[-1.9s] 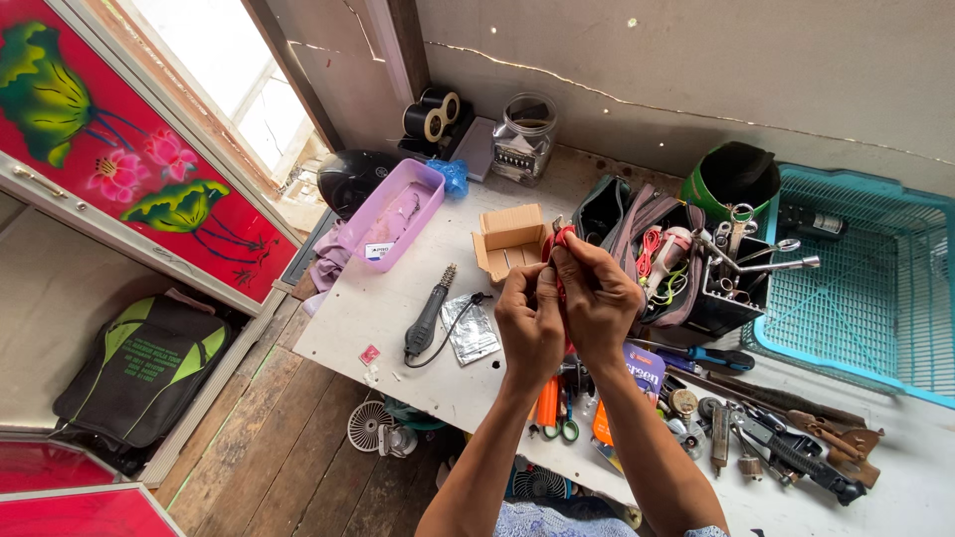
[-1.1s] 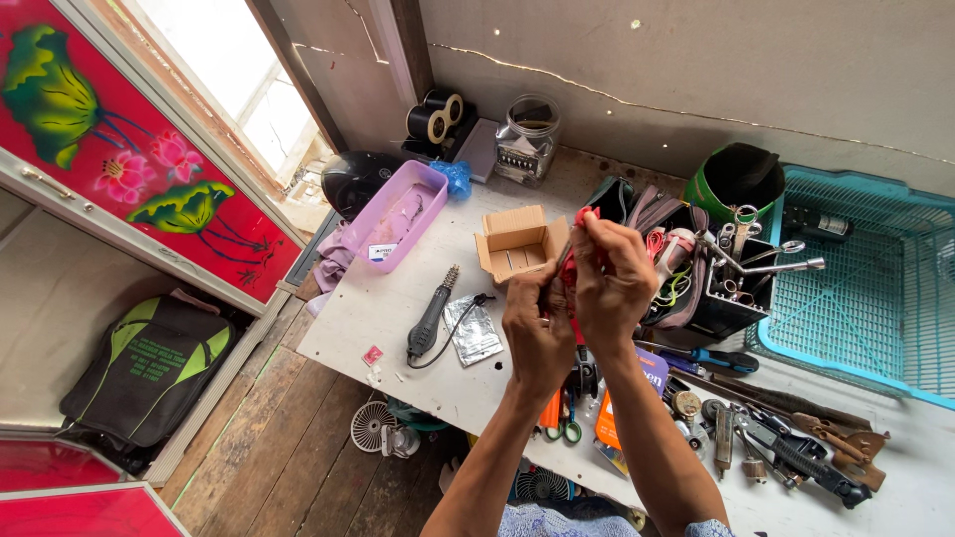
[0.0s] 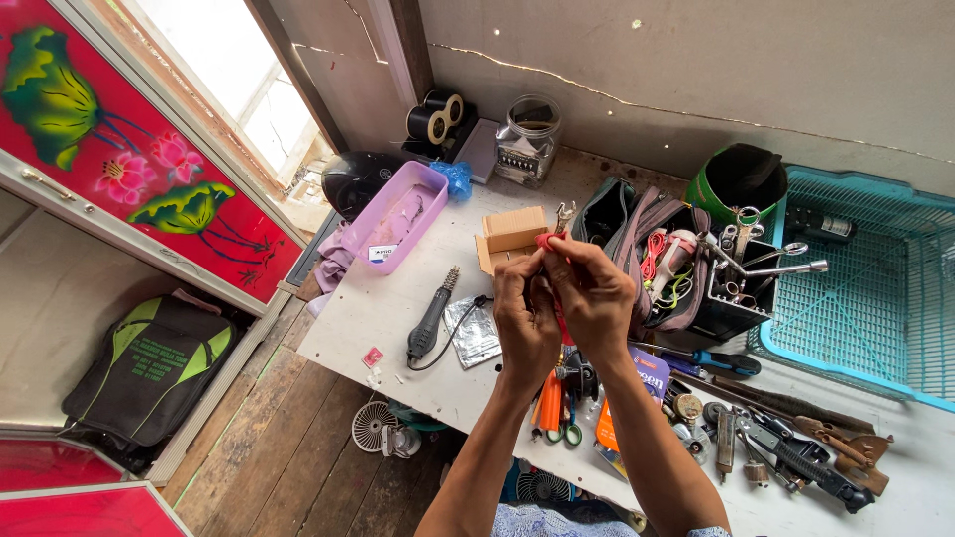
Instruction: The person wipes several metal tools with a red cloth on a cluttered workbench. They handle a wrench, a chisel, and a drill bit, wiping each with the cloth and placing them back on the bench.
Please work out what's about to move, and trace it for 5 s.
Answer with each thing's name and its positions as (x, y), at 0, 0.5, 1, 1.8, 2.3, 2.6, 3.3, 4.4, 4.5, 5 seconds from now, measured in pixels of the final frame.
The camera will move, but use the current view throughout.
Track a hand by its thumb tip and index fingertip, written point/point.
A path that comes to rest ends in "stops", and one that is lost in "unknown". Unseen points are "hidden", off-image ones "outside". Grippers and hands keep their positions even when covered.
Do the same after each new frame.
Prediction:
red cloth: (558, 291) (562, 260) (556, 305) (565, 296) (552, 305) (565, 286) (552, 288) (571, 284) (575, 288) (579, 292)
small silver combination wrench: (555, 234) (563, 242) (533, 227) (536, 245) (579, 226) (583, 233) (565, 230) (567, 253) stops
left hand: (539, 277)/(545, 253) (553, 280)/(548, 264) (524, 244)/(524, 223) (489, 231)/(494, 229) (532, 251)/(540, 247) (539, 257)/(550, 255) (529, 272)/(542, 260) (553, 279)/(548, 274) (552, 278)/(547, 277) (547, 278)/(550, 254)
right hand: (553, 259)/(552, 244) (574, 241)/(575, 227) (554, 255)/(551, 243) (584, 250)/(578, 237) (558, 260)/(560, 240) (591, 236)/(593, 220) (556, 255)/(556, 242) (592, 231)/(596, 217) (596, 226)/(595, 212) (590, 234)/(591, 225)

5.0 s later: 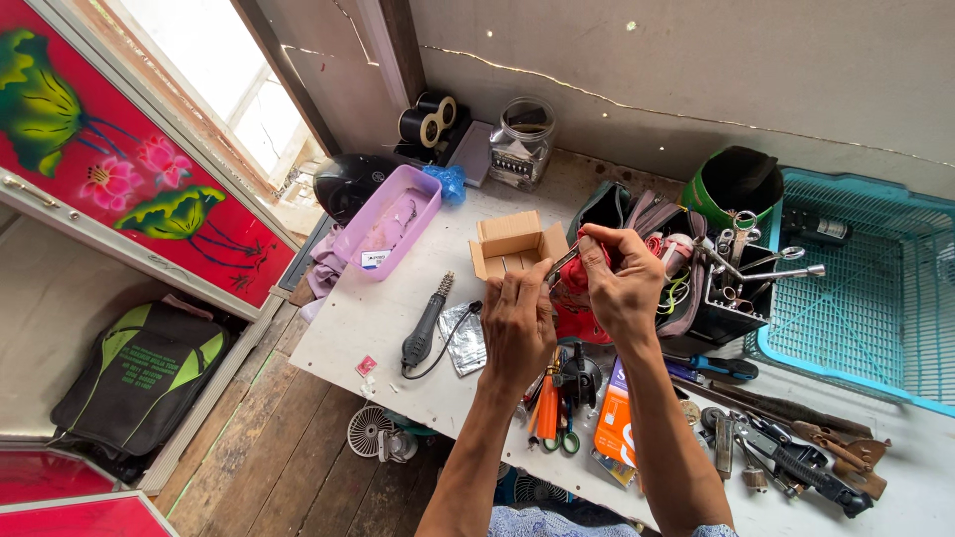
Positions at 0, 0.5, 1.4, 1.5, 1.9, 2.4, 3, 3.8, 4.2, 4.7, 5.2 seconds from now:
red cloth: (575, 298) (581, 301) (613, 301) (622, 298) (678, 268) (745, 263) (757, 276) (737, 296) (734, 277) (657, 291) (580, 322)
small silver combination wrench: (561, 263) (566, 266) (607, 252) (615, 249) (691, 213) (765, 198) (802, 208) (765, 224) hidden hidden hidden
left hand: (543, 286)/(545, 261) (544, 288)/(551, 267) (579, 269)/(591, 251) (589, 262)/(601, 243) (664, 231)/(682, 218) (745, 212)/(756, 201) (796, 208)/(801, 196) (768, 226)/(765, 215) (759, 222)/(756, 215) (650, 241)/(651, 240) (566, 282)/(568, 281)
right hand: (585, 240)/(586, 231) (597, 239)/(590, 234) (636, 231)/(629, 228) (659, 220)/(641, 221) (717, 209)/(714, 197) (785, 194)/(774, 189) (810, 204)/(804, 199) (782, 225)/(783, 224) (764, 213)/(764, 202) (663, 236)/(657, 225) (589, 285)/(579, 300)

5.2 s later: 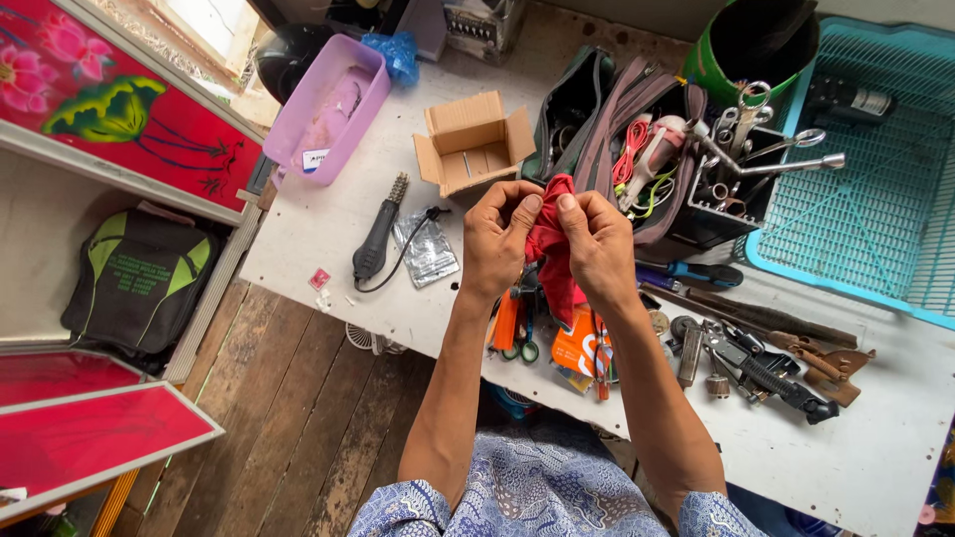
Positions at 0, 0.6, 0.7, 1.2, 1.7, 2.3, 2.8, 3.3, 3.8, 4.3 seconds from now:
red cloth: (554, 246) (557, 283) (553, 285) (546, 290) (550, 288) (563, 290) (520, 245) (531, 256) (537, 259) (515, 288)
larger silver ring-end wrench: (502, 262) (502, 262) (502, 262) (489, 264) (486, 263) (504, 239) (529, 204) (536, 216) (541, 230) (520, 202)
left hand: (536, 198)/(540, 195) (478, 268)/(478, 262) (478, 276)/(477, 267) (488, 281)/(482, 274) (485, 271)/(478, 275) (497, 252)/(497, 250) (511, 245)/(517, 220) (518, 246)/(524, 230) (524, 255)/(526, 238) (504, 234)/(514, 230)
right hand: (565, 200)/(554, 218) (497, 264)/(508, 274) (491, 269)/(502, 275) (488, 279)/(490, 273) (484, 273)/(489, 268) (500, 251)/(507, 241) (518, 231)/(523, 210) (530, 220)/(532, 202) (552, 200)/(554, 184) (518, 235)/(515, 223)

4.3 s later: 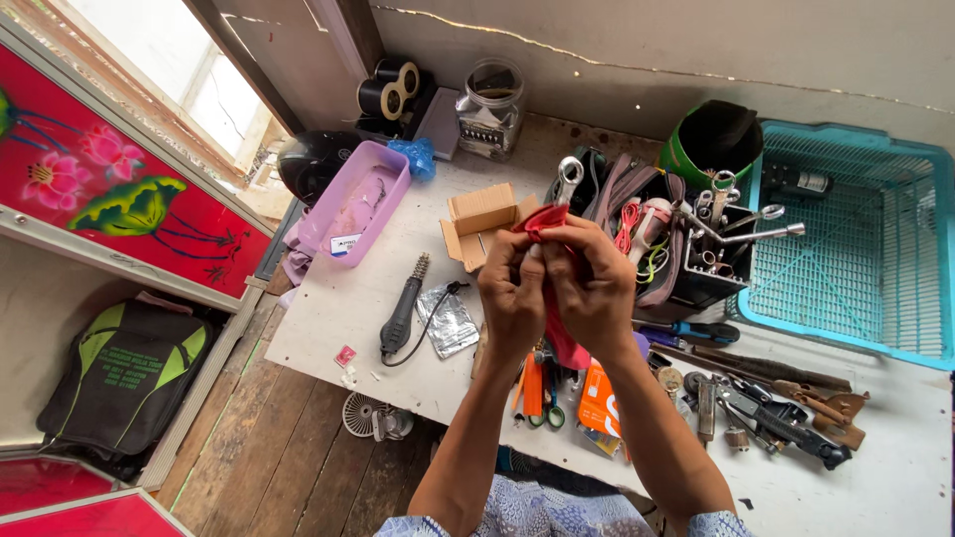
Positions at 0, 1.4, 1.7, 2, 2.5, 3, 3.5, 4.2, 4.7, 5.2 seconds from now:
red cloth: (555, 291) (560, 278) (566, 284) (564, 268) (564, 270) (565, 283) (555, 300) (561, 282) (571, 286) (576, 285)
larger silver ring-end wrench: (549, 221) (559, 237) (561, 239) (559, 243) (556, 237) (551, 224) (546, 227) (546, 238) (552, 233) (555, 236)
left hand: (539, 246)/(546, 245) (542, 257)/(551, 245) (542, 263)/(552, 253) (544, 262)/(551, 249) (541, 265)/(544, 244) (534, 258)/(536, 240) (530, 258)/(533, 244) (538, 259)/(537, 228) stops
right hand: (556, 240)/(554, 229) (570, 227)/(574, 213) (586, 211)/(588, 194) (573, 213)/(583, 194) (572, 208)/(583, 192) (577, 201)/(581, 185) (570, 200)/(574, 190) (563, 189)/(570, 174) (568, 182)/(568, 184) (565, 199)/(563, 180)

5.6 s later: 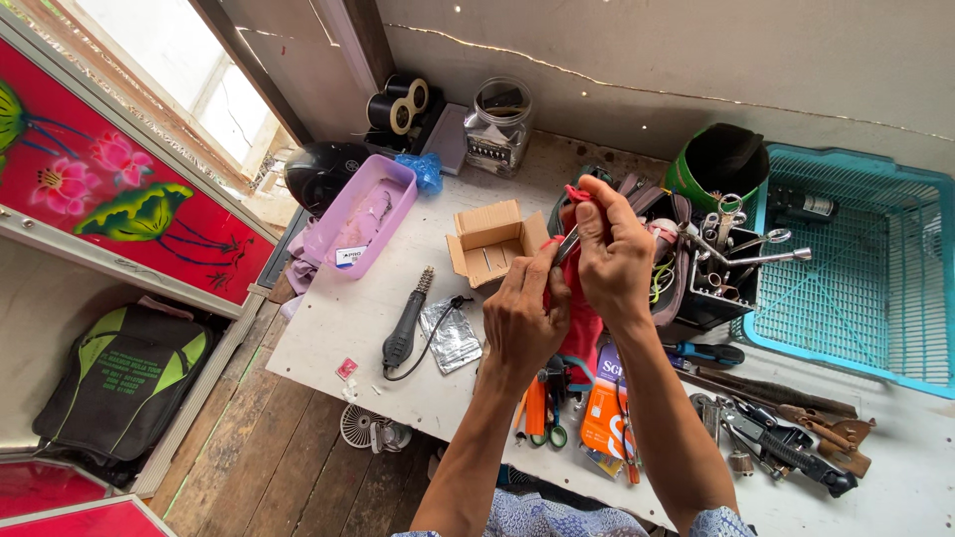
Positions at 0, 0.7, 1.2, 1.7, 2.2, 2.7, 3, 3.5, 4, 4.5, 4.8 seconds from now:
red cloth: (579, 298) (575, 250) (577, 262) (583, 269) (590, 293) (591, 295) (593, 300) (584, 291) (566, 304) (560, 314) (551, 315)
left hand: (555, 268)/(551, 241) (557, 265)/(558, 243) (565, 269)/(565, 243) (566, 272)/(568, 246) (557, 285)/(565, 255) (554, 291)/(562, 261) (553, 299)/(566, 257) (557, 290)/(561, 258) (553, 272)/(550, 251) (537, 266)/(541, 247) (535, 269)/(544, 251)
right hand: (581, 206)/(585, 187) (591, 218)/(590, 187) (598, 221)/(603, 193) (612, 214)/(585, 227) (602, 214)/(592, 230) (595, 221)/(583, 233) (589, 217)/(583, 210) (608, 203)/(577, 219) (570, 238)/(556, 231) (552, 251)/(544, 255) (553, 257)/(544, 259)

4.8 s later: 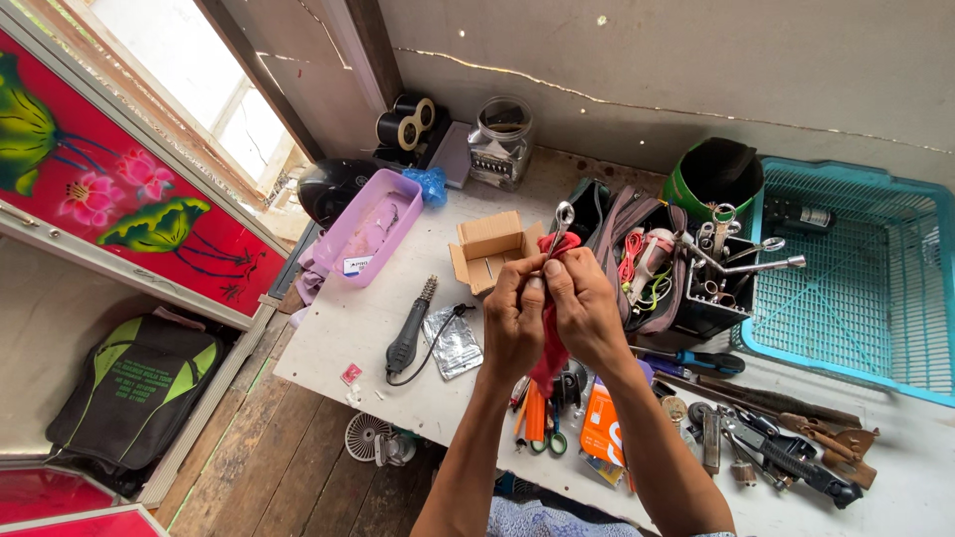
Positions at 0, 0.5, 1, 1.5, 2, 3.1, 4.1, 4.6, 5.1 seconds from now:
red cloth: (551, 321) (567, 286) (564, 308) (552, 314) (553, 307) (557, 310) (555, 290) (554, 296) (563, 282)
larger silver ring-end wrench: (548, 257) (558, 262) (555, 268) (548, 254) (555, 258) (561, 245) (563, 243) (565, 240) (581, 232)
left hand: (534, 276)/(544, 260) (554, 286)/(552, 264) (558, 288)/(551, 260) (529, 288)/(542, 254) (535, 286)/(547, 262) (546, 294)/(552, 257) stops
right hand: (552, 265)/(543, 268) (581, 244)/(573, 261) (569, 246)/(559, 252) (549, 268)/(552, 251) (563, 245)/(568, 231) (564, 243)/(564, 231) (576, 224)/(575, 213) (566, 237)/(563, 227) (582, 231)/(583, 220)

